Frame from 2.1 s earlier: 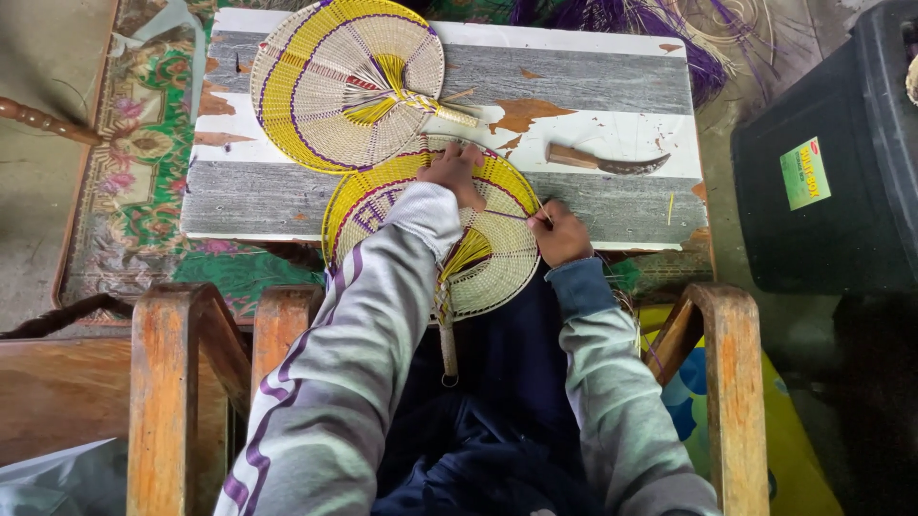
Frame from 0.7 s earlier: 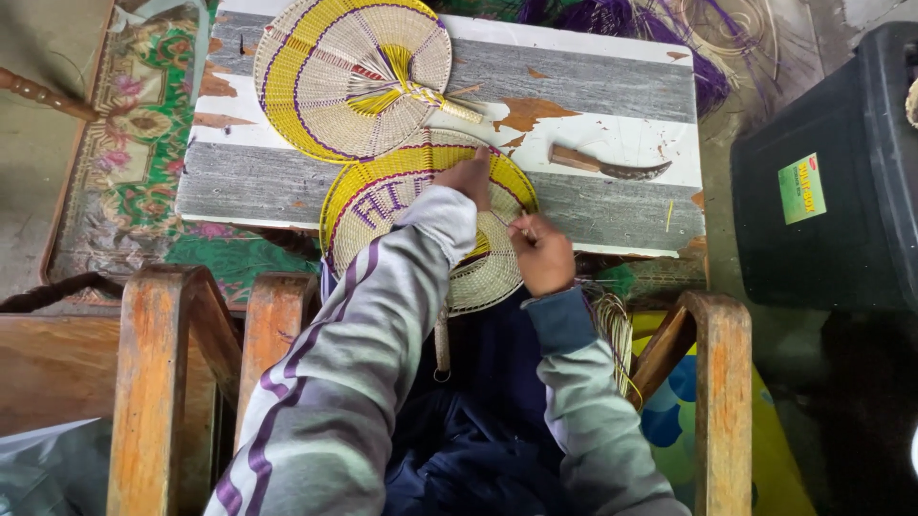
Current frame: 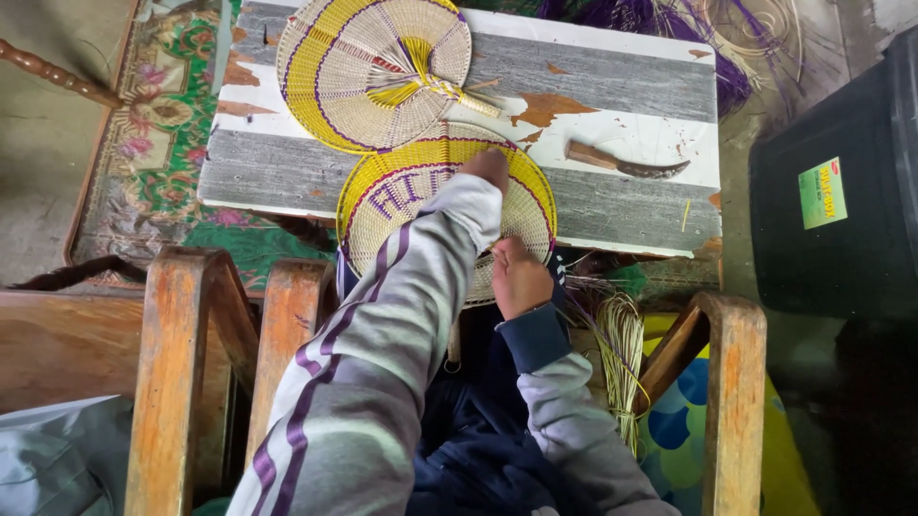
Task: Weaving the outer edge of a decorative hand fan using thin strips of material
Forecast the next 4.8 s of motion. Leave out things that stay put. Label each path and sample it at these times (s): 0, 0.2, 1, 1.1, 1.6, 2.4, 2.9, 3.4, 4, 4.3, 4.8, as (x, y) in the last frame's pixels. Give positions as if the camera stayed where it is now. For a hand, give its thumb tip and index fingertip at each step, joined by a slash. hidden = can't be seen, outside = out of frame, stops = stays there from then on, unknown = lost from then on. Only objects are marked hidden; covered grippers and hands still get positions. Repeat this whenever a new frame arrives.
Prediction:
thin purple strip: hidden hidden hidden hidden (528, 330) (490, 324) (490, 341) (482, 322) stops
thin pale stick: hidden hidden (539, 303) (541, 308) (612, 347) (623, 350) (609, 361) (613, 354) hidden hidden hidden
left hand: (498, 176)/(494, 154) (497, 178)/(494, 160) (498, 164)/(495, 163) (498, 161)/(495, 161) (526, 311)/(513, 311) (417, 318)/(411, 318) (486, 347)/(479, 345) (449, 317)/(442, 310) (483, 331)/(480, 321) (470, 317)/(460, 293) (466, 325)/(459, 323)
right hand: (497, 251)/(501, 251) (497, 253)/(502, 252) (473, 271)/(481, 275) (459, 278)/(471, 285) (533, 338)/(533, 332) (544, 335)/(543, 333) (509, 345)/(509, 341) (512, 331)/(512, 330) (499, 329)/(500, 327) (510, 323)/(509, 321) (508, 323)/(509, 321)

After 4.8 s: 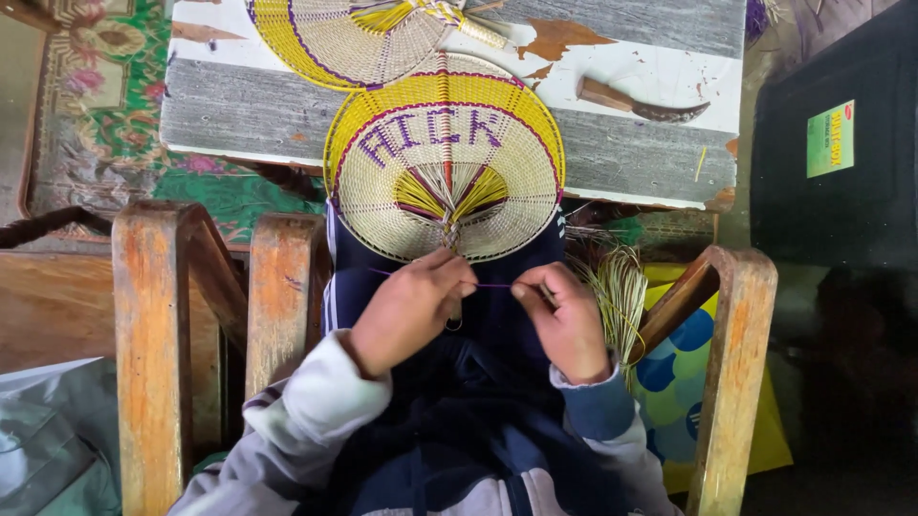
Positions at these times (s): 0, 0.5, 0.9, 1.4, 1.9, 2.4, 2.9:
round woven fan with purple lettering: (445, 159) (445, 159) (461, 149) (455, 136) stops
thin purple strip: (491, 285) (445, 219) (439, 222) (449, 223) (452, 224) (469, 247) (445, 256)
thin pale stick: hidden (487, 295) (520, 313) stops
left hand: (472, 291)/(464, 289) (426, 232)/(422, 233) (424, 233)/(418, 237) (421, 237)/(416, 240) (425, 241)/(419, 244) (425, 247)/(424, 245) (431, 255)/(434, 256)
right hand: (515, 287)/(517, 285) (462, 296)/(483, 302) (459, 291)/(467, 292) (451, 281)/(465, 277) (450, 280)/(464, 275) (450, 279)/(465, 271) (449, 290)/(468, 292)

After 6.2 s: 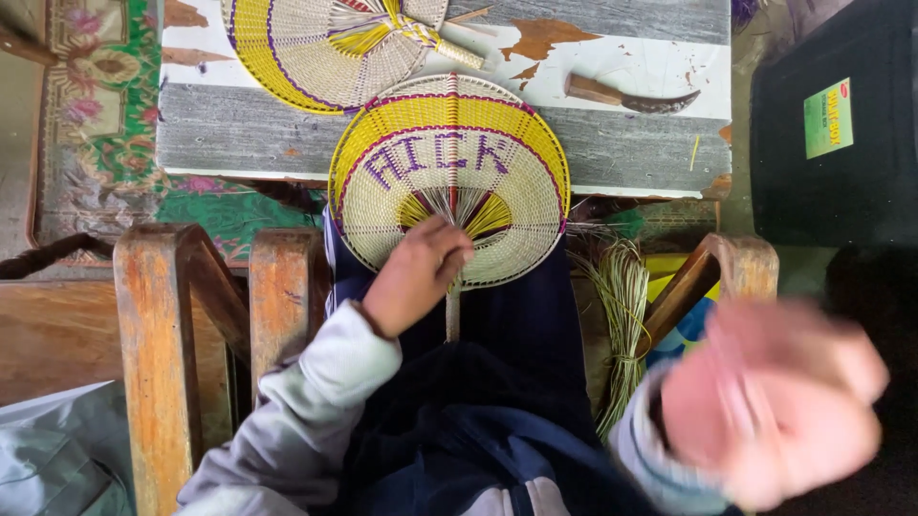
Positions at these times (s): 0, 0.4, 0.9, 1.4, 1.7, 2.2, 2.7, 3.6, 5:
thin pale stick: (739, 398) (621, 221) (618, 205) (616, 198) (619, 190) (617, 180) (625, 160) (621, 190) (611, 177)
left hand: (470, 250)/(467, 254) (487, 120)/(488, 106) (501, 138)/(496, 134) (500, 139)/(503, 138) (500, 140)/(499, 134) (499, 139)/(496, 136) (496, 141)/(495, 139) (496, 144)/(497, 133) (491, 141)/(493, 122)
right hand: (725, 348)/(701, 355) (539, 167)/(533, 154) (523, 170)/(523, 161) (525, 164)/(521, 156) (528, 162)/(523, 155) (524, 162)/(521, 157) (525, 157)/(518, 159) (515, 163)/(517, 153) (522, 157)/(512, 159)

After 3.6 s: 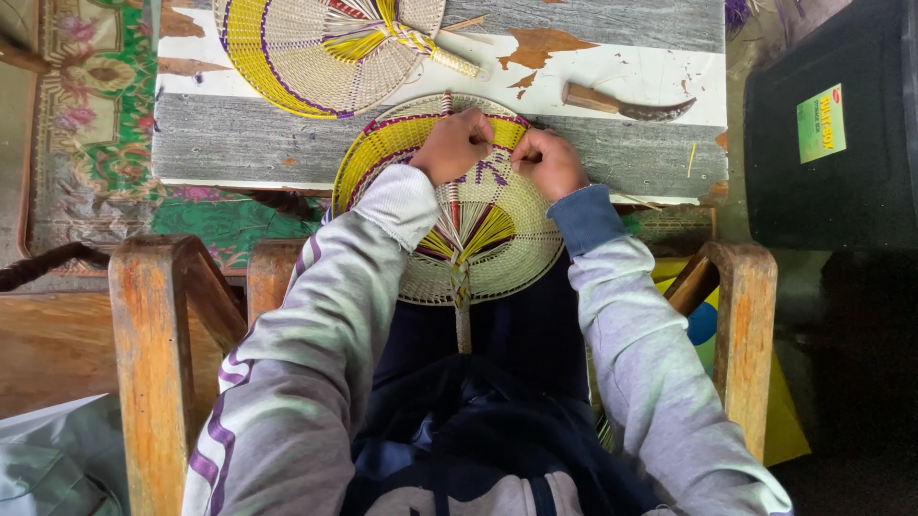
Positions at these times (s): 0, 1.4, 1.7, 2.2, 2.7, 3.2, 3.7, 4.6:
thin pale stick: (614, 193) (604, 181) (604, 180) (604, 178) (626, 201) (590, 175) (583, 173) (603, 164)
left hand: (490, 149)/(490, 138) (485, 146)/(486, 128) (485, 147)/(486, 129) (483, 147)/(485, 129) (483, 147)/(486, 131) (481, 130)/(484, 128) stops
right hand: (508, 167)/(511, 158) (515, 162)/(506, 164) (519, 160)/(508, 164) (517, 163)/(509, 166) (533, 160)/(536, 156) (507, 158)/(514, 151) (502, 154)/(511, 147) (502, 152)/(517, 138)

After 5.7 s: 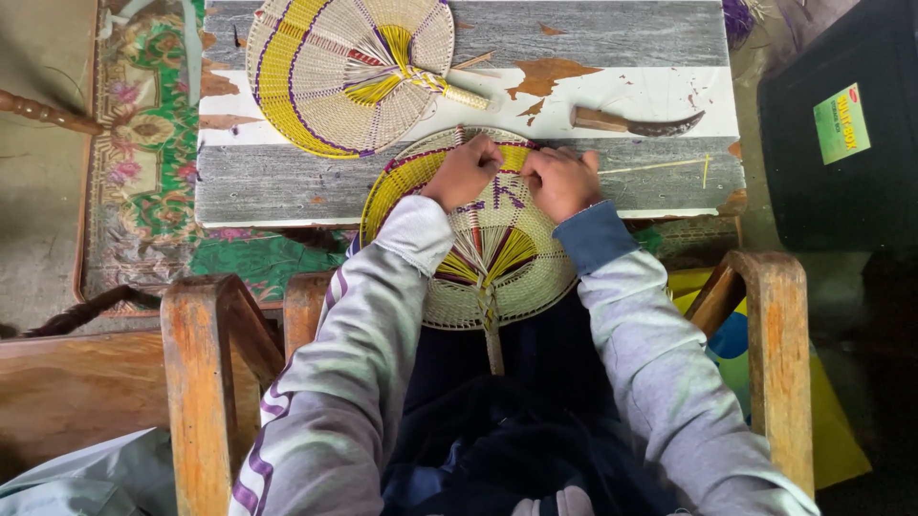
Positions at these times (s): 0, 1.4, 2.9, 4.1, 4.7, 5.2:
thin pale stick: (624, 171) (614, 192) (614, 188) (615, 194) stops
left hand: (497, 162)/(500, 157) (498, 164)/(493, 137) (510, 172)/(503, 136) stops

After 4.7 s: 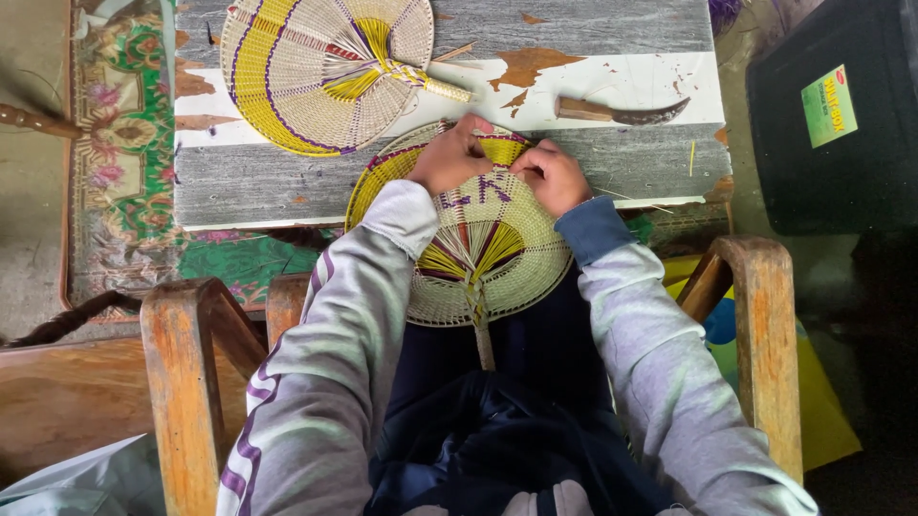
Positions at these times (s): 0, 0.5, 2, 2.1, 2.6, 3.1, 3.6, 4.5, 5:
left hand: (494, 170)/(489, 134) (493, 170)/(490, 135) (488, 168)/(487, 136) (489, 167)/(487, 137) (488, 164)/(486, 133) (490, 171)/(478, 137) (479, 174)/(479, 164) (484, 171)/(482, 169) (494, 171)/(475, 149)
right hand: (518, 172)/(512, 169) (517, 173)/(513, 169) (540, 177)/(543, 171) stops

